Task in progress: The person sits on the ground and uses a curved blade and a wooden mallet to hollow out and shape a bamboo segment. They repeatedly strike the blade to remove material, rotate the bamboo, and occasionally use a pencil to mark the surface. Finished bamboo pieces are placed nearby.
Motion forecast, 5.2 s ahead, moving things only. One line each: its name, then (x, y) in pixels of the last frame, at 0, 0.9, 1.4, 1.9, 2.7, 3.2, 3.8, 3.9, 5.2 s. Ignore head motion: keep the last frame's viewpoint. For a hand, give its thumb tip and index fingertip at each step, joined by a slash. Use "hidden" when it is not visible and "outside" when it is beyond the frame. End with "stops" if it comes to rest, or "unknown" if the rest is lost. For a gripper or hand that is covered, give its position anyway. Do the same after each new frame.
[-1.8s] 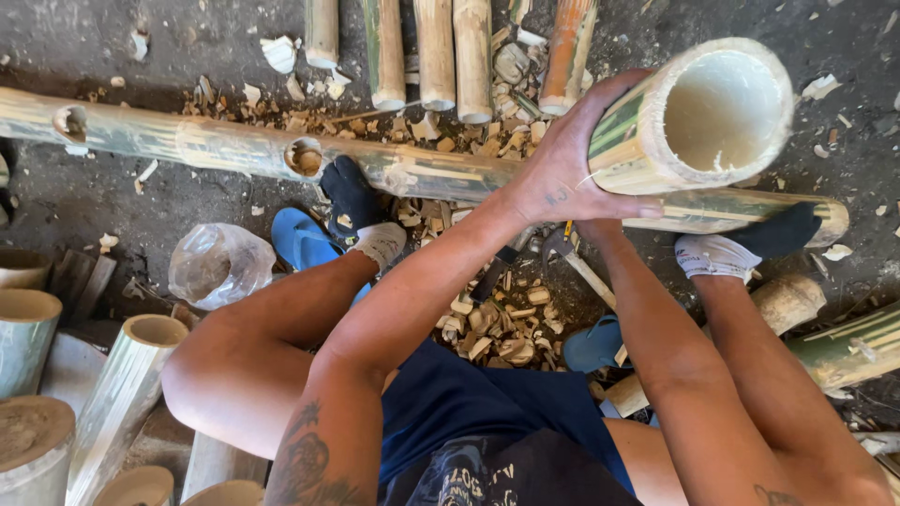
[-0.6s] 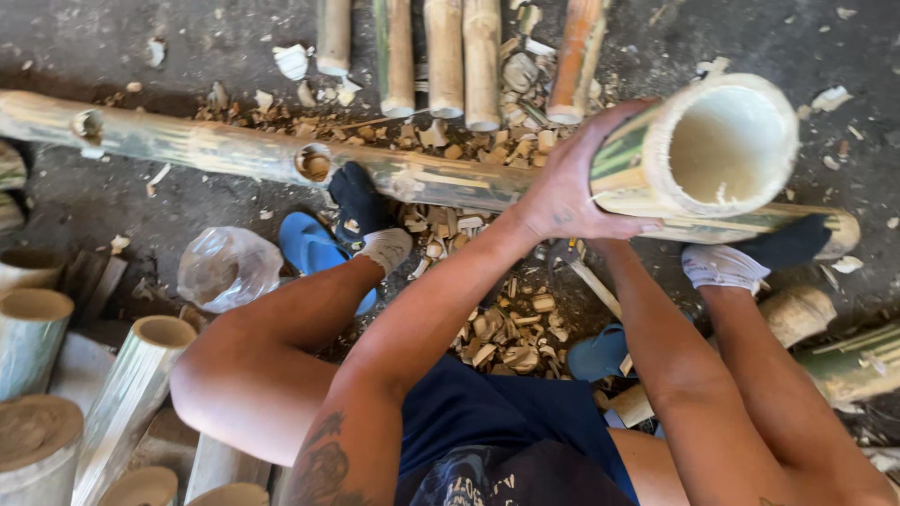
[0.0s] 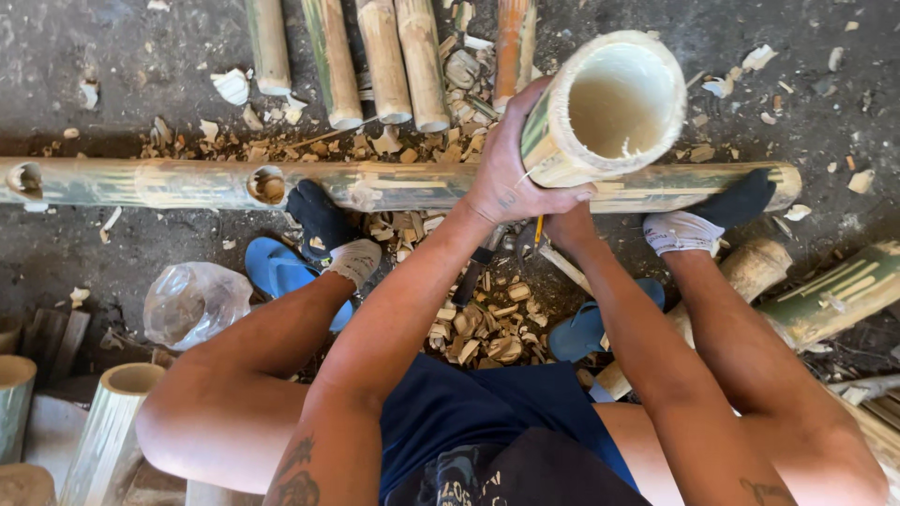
short hollow bamboo segment: (588, 124) (585, 171) (587, 189) (606, 180) (581, 102) (558, 72) (547, 41) (541, 41) hidden
yellow pencil: (539, 229) hidden hidden hidden hidden hidden (475, 113) (468, 105) (563, 153)
left hand: (590, 195)/(555, 76) (585, 236)/(557, 120) (585, 241)/(566, 124) (591, 235)/(569, 116) (577, 169)/(533, 50) (577, 132)/(524, 22) (578, 99)/outside (575, 89)/outside unknown
right hand: (539, 208)/(540, 191) (494, 235)/(495, 226) (505, 232)/(506, 226) (526, 213)/(529, 203) (546, 173)/(552, 160) (548, 132)/(552, 117) (498, 111)/(497, 104) (496, 115)/(494, 109) (546, 151)/(539, 152)

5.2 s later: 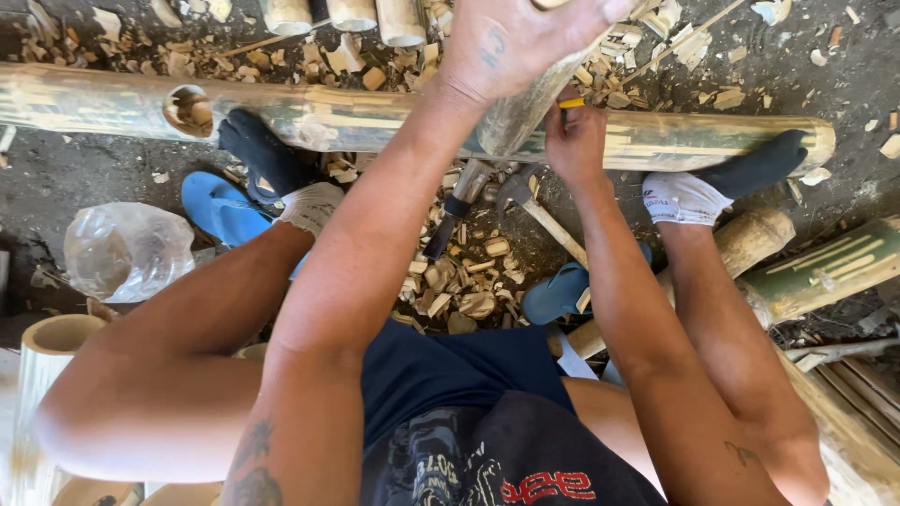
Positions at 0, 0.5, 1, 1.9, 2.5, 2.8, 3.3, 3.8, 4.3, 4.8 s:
short hollow bamboo segment: hidden (512, 170) (415, 189) (602, 7) (557, 13) stops
yellow pencil: (571, 103) (567, 191) (493, 258) (518, 207) (532, 179) (500, 226) (486, 234) stops
wooden-handled curved chisel: (457, 205) (457, 205) (457, 205) (457, 205) (470, 193) (467, 198) (420, 131) (411, 103) (432, 87) (424, 93)
claw hammer with wooden handle: (553, 228) (553, 228) (553, 228) (553, 228) (553, 228) (553, 228) (572, 249) (565, 185) (563, 188) (537, 82)
right hand: (552, 102)/(543, 102) (524, 233)/(559, 193) (427, 309)/(469, 239) (578, 58)/(631, 47) (512, 181)/(520, 140) (510, 243)/(467, 202) (553, 247)/(557, 233) (558, 192)/(569, 183) (550, 196)/(553, 181) (524, 127)/(525, 82)

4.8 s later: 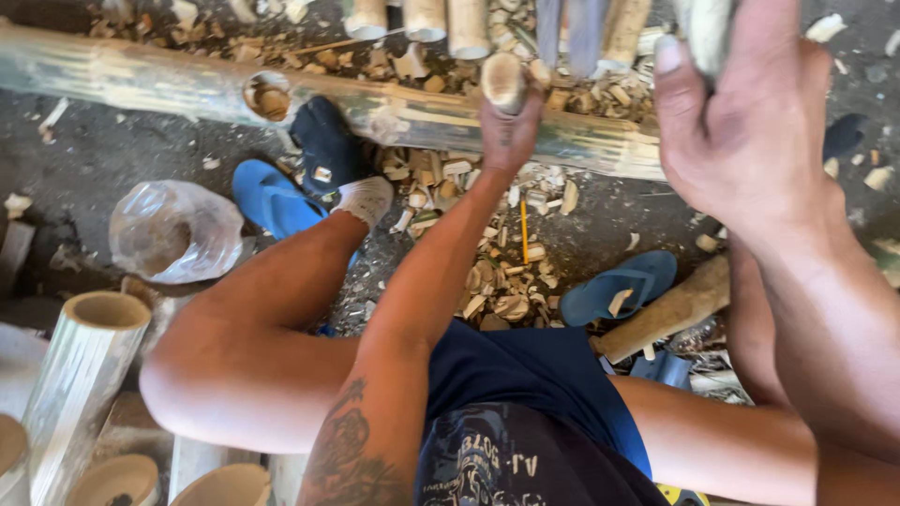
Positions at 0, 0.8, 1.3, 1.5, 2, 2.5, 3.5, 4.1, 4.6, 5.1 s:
wooden-handled curved chisel: (505, 90) (477, 116) (487, 111) (476, 117) (477, 110) (500, 123) (567, 51) (608, 53) (662, 102) (683, 132)
claw hammer with wooden handle: (696, 35) (491, 110) (501, 110) outside outside (588, 116) (604, 194) (662, 207) (845, 286) outside
left hand: (537, 90)/(532, 78) (513, 103)/(509, 97) (520, 104)/(515, 93) (517, 117)/(511, 95) (529, 111)/(510, 86) (512, 101)/(500, 92) (586, 42)/(576, 46) (624, 75)/(609, 17) (651, 135)/(668, 73) (657, 168)/(684, 114)
right hand: (685, 67)/(703, 25) (524, 126)/(528, 87) (551, 139)/(535, 101) (467, 63)/(478, 30) (457, 50)/outside (602, 148)/(623, 113) (591, 191)/(590, 204) (642, 208)/(641, 217) (898, 237)/(877, 250) outside

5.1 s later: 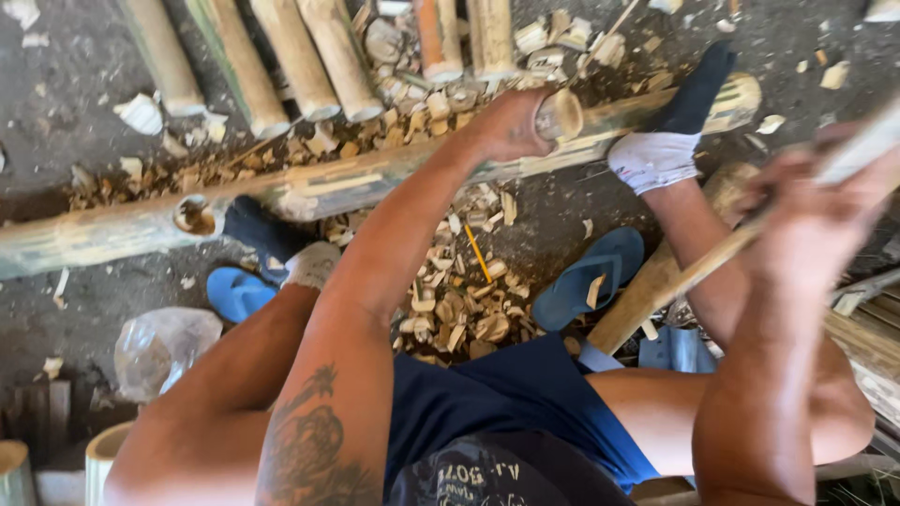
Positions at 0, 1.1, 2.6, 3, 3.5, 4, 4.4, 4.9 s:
wooden-handled curved chisel: (551, 119) (533, 129) (359, 128) (365, 135) (389, 147) (370, 154) (359, 159) (367, 144)
claw hammer with wooden handle: (809, 190) (864, 193) (553, 209) (547, 212) (550, 173) (366, 160) (295, 160) (253, 164)
left hand: (551, 156)/(559, 96) (537, 165)/(542, 104) (368, 104)/(352, 89) (368, 110)/(356, 103) (424, 141)/(415, 129) (399, 130)/(386, 116) (372, 154)/(379, 130) (393, 133)/(392, 120)
right hand: (814, 167)/(820, 155) (878, 174)/(858, 165) (538, 219)/(541, 213) (532, 223)/(536, 216) (537, 192)/(540, 184) (411, 170)/(397, 142) (350, 178)/(333, 154) (291, 171)/(274, 157)

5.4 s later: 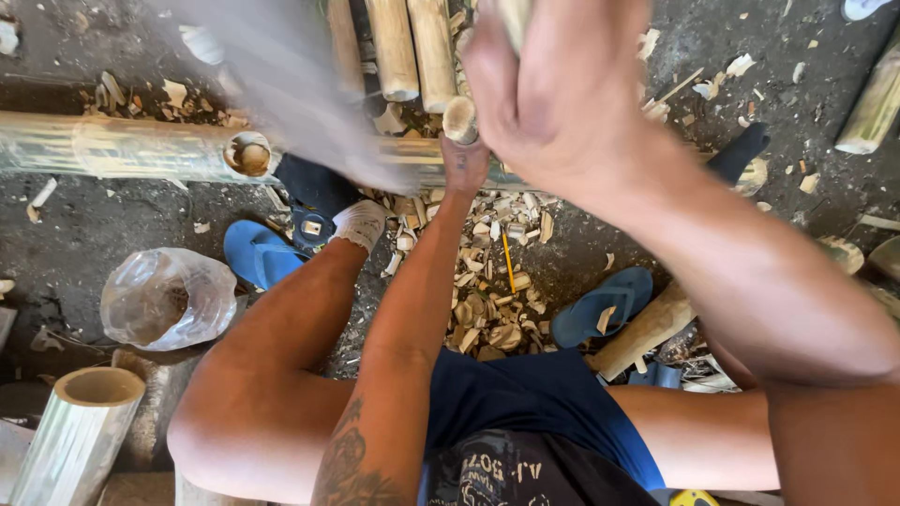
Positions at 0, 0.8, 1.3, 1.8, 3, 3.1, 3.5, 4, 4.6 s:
wooden-handled curved chisel: (461, 124) (462, 134) (482, 93) (526, 56) (603, 106) (611, 108) (627, 138) (624, 138) (620, 141)
claw hammer with wooden handle: (499, 21) (503, 133) (611, 217) (598, 217) (833, 278) (831, 273) (765, 199) (707, 190) (755, 187)
left hand: (494, 125)/(486, 110) (491, 130)/(482, 119) (491, 70)/(493, 68) (551, 33)/(553, 43) (630, 124)/(632, 76) (634, 135)/(639, 86) (622, 170)/(642, 131) (617, 164)/(629, 118) (613, 171)/(627, 135)
right hand: (504, 59)/(498, 30) (547, 166)/(543, 144) (602, 224)/(600, 218) (587, 226)/(590, 220) (717, 192)/(722, 183) (668, 192)/(672, 184) (732, 211)/(738, 207) (700, 206)/(706, 196) (725, 204)/(734, 192)

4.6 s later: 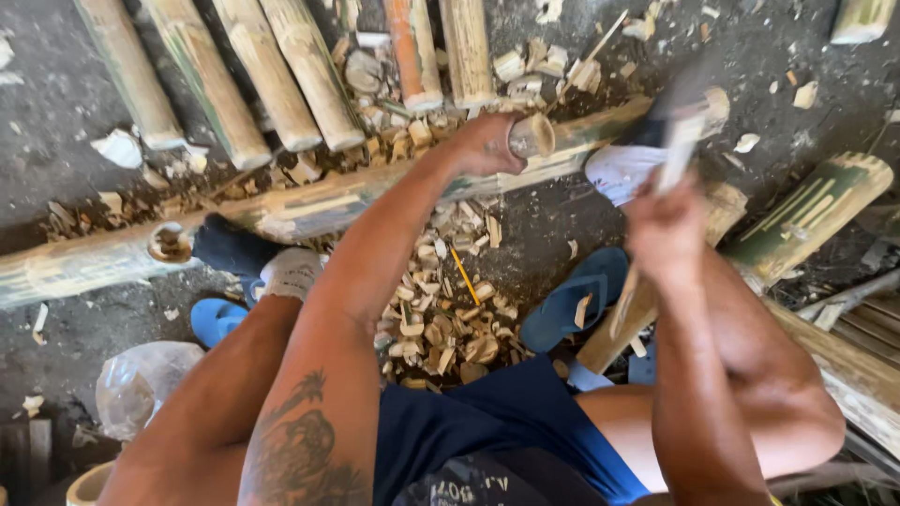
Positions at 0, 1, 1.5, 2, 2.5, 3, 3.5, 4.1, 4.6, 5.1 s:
wooden-handled curved chisel: (523, 139) (364, 154) (347, 193) (352, 202) (352, 200) (354, 217) (359, 216) (359, 210) (355, 194) (347, 145)
claw hammer with wooden handle: (672, 169) (534, 221) (531, 221) (479, 152) (277, 228) (285, 248) (300, 252) (273, 243) (408, 183) (533, 231)
left hand: (522, 176)/(532, 128) (372, 144)/(339, 109) (356, 173)/(330, 169) (386, 187)/(366, 181) (383, 183)/(370, 174) (390, 192)/(377, 182) (396, 192)/(382, 182) (401, 188)/(386, 176) (372, 178)/(366, 168) (357, 131)/(352, 122)
right hand: (643, 193)/(648, 180) (526, 231)/(531, 223) (522, 229)/(527, 222) (489, 201)/(487, 169) (351, 241)/(332, 215) (338, 249)/(326, 230) (337, 247)/(333, 228) (329, 241)/(324, 229) (452, 223)/(448, 188) (528, 243)/(528, 237)

